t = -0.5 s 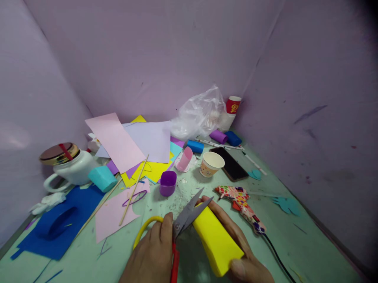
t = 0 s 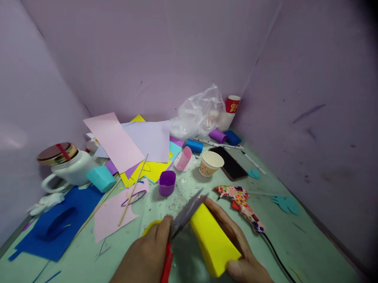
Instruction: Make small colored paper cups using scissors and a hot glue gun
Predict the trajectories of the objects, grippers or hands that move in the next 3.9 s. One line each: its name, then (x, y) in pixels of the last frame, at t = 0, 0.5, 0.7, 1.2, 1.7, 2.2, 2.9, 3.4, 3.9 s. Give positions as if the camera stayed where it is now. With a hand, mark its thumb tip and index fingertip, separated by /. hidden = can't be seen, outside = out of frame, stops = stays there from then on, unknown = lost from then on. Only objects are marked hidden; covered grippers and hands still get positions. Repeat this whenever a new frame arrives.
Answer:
scissors with red and yellow handles: (173, 231) (171, 226) (172, 226) (173, 229) (145, 210) (168, 225) (96, 205) (112, 206) (112, 206)
yellow paper cup: (214, 240) (213, 237) (211, 240) (212, 241) (215, 208) (212, 229) (194, 189) (196, 189) (179, 212)
left hand: (171, 243)/(168, 223) (162, 246)/(169, 212) (160, 244)/(169, 212) (155, 242)/(168, 216) (148, 221)/(152, 203) (162, 247)/(170, 218) (92, 217)/(99, 206) (105, 216)/(112, 210) (107, 212)/(112, 209)
right hand: (234, 267)/(207, 202) (222, 269)/(202, 199) (220, 277)/(201, 202) (222, 274)/(204, 202) (235, 194)/(208, 193) (234, 234)/(204, 198) (187, 171)/(188, 181) (193, 166)/(194, 165) (173, 218)/(171, 184)

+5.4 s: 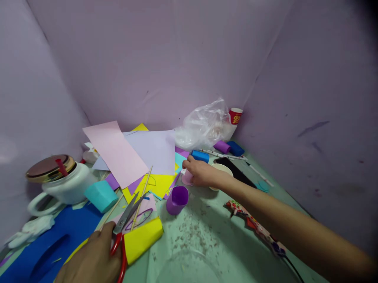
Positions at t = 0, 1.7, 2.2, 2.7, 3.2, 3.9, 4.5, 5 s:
scissors with red and yellow handles: (118, 230) (123, 222) (119, 227) stops
pink paper cup: (188, 176) (229, 244) outside outside outside outside (217, 249) (209, 259)
left hand: (112, 242)/(115, 229) (128, 234)/(124, 213) (202, 261)/(197, 247) (203, 267)/(198, 246) (203, 267)/(202, 250) (204, 269)/(203, 253) (189, 256)/(197, 242) (198, 261)/(203, 250)
right hand: (193, 178)/(184, 171) (235, 257)/(222, 218) outside/(219, 238) outside/(204, 277) outside/(203, 274) outside/(197, 275) outside/(203, 234) outside/(199, 236)

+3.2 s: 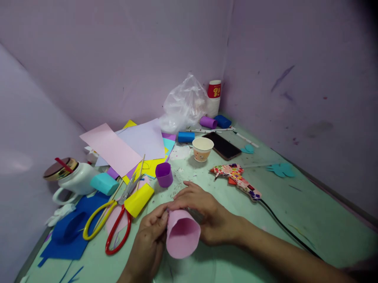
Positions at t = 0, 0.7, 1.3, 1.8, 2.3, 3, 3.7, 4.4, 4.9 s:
pink paper cup: (182, 233) (186, 239) (185, 198) (182, 206) (192, 181) (185, 172) (176, 171) (180, 203) (180, 210)
left hand: (176, 212)/(179, 203) (175, 212)/(180, 206) (162, 205)/(172, 198) (172, 209)/(180, 203) (164, 207)/(164, 197) (157, 199)/(155, 182) (162, 191)/(157, 171) (172, 205)/(170, 188) (176, 207)/(175, 205)
right hand: (181, 228)/(169, 213) (180, 231)/(168, 216) (179, 219)/(178, 192) (177, 226)/(175, 194) (186, 191)/(189, 173) (180, 180)/(184, 170) (176, 183)/(177, 175) (181, 213)/(174, 197) (177, 208)/(178, 202)

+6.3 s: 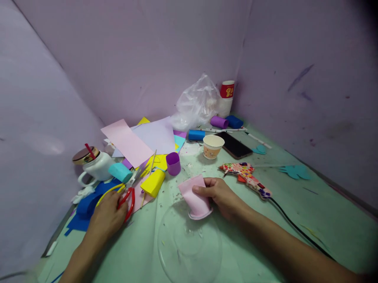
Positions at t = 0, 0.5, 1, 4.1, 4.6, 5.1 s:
scissors with red and yellow handles: (128, 186) (158, 189) (159, 186) (171, 196) (171, 197) hidden
pink paper cup: (196, 197) (196, 203) (187, 198) (201, 188) (201, 189) (200, 192)
left hand: (126, 199)/(124, 204) (170, 197)/(159, 178) (176, 192)/(166, 181) (161, 202)/(171, 186) (161, 205)/(170, 186) unknown
right hand: (192, 189)/(190, 188) (192, 196)/(189, 195) (188, 203)/(186, 198) (197, 184)/(196, 187) (196, 183)/(198, 190) (195, 187)/(194, 191)

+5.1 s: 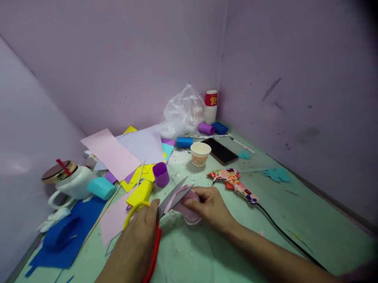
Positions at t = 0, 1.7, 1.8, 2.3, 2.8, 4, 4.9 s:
scissors with red and yellow handles: hidden (142, 213) (144, 212) (144, 210) (147, 212) (162, 211) (157, 213)
pink paper cup: (188, 206) (173, 236) (173, 230) (174, 214) (173, 231) (173, 227) (176, 210)
right hand: (183, 201)/(182, 205) (176, 265)/(160, 214) (172, 255)/(164, 213) (175, 224)/(169, 187) (169, 257)/(165, 195) (175, 242)/(161, 211) (172, 227)/(170, 207)

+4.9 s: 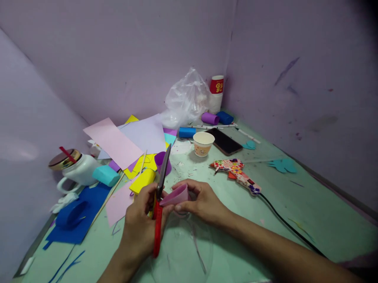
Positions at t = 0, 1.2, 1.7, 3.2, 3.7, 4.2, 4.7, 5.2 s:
scissors with red and yellow handles: (158, 200) (147, 196) (143, 195) (150, 204) (152, 203) (156, 205) (156, 205) (161, 206)
pink paper cup: (177, 197) (177, 195) (186, 181) (187, 189) (187, 190) (185, 193) (186, 194) (187, 197)
left hand: (170, 202)/(160, 187) (166, 193)/(154, 187) (150, 194)/(153, 185) (140, 216)/(153, 198) (138, 212)/(152, 196) (143, 215)/(155, 197) (147, 218)/(157, 199) (146, 217)/(158, 197)
right hand: (172, 213)/(170, 194) (177, 194)/(175, 188) (186, 178)/(184, 175) (185, 188)/(181, 184) (184, 189)/(180, 187) (181, 193)/(174, 189) (180, 195)/(175, 194) (183, 199)/(175, 198)

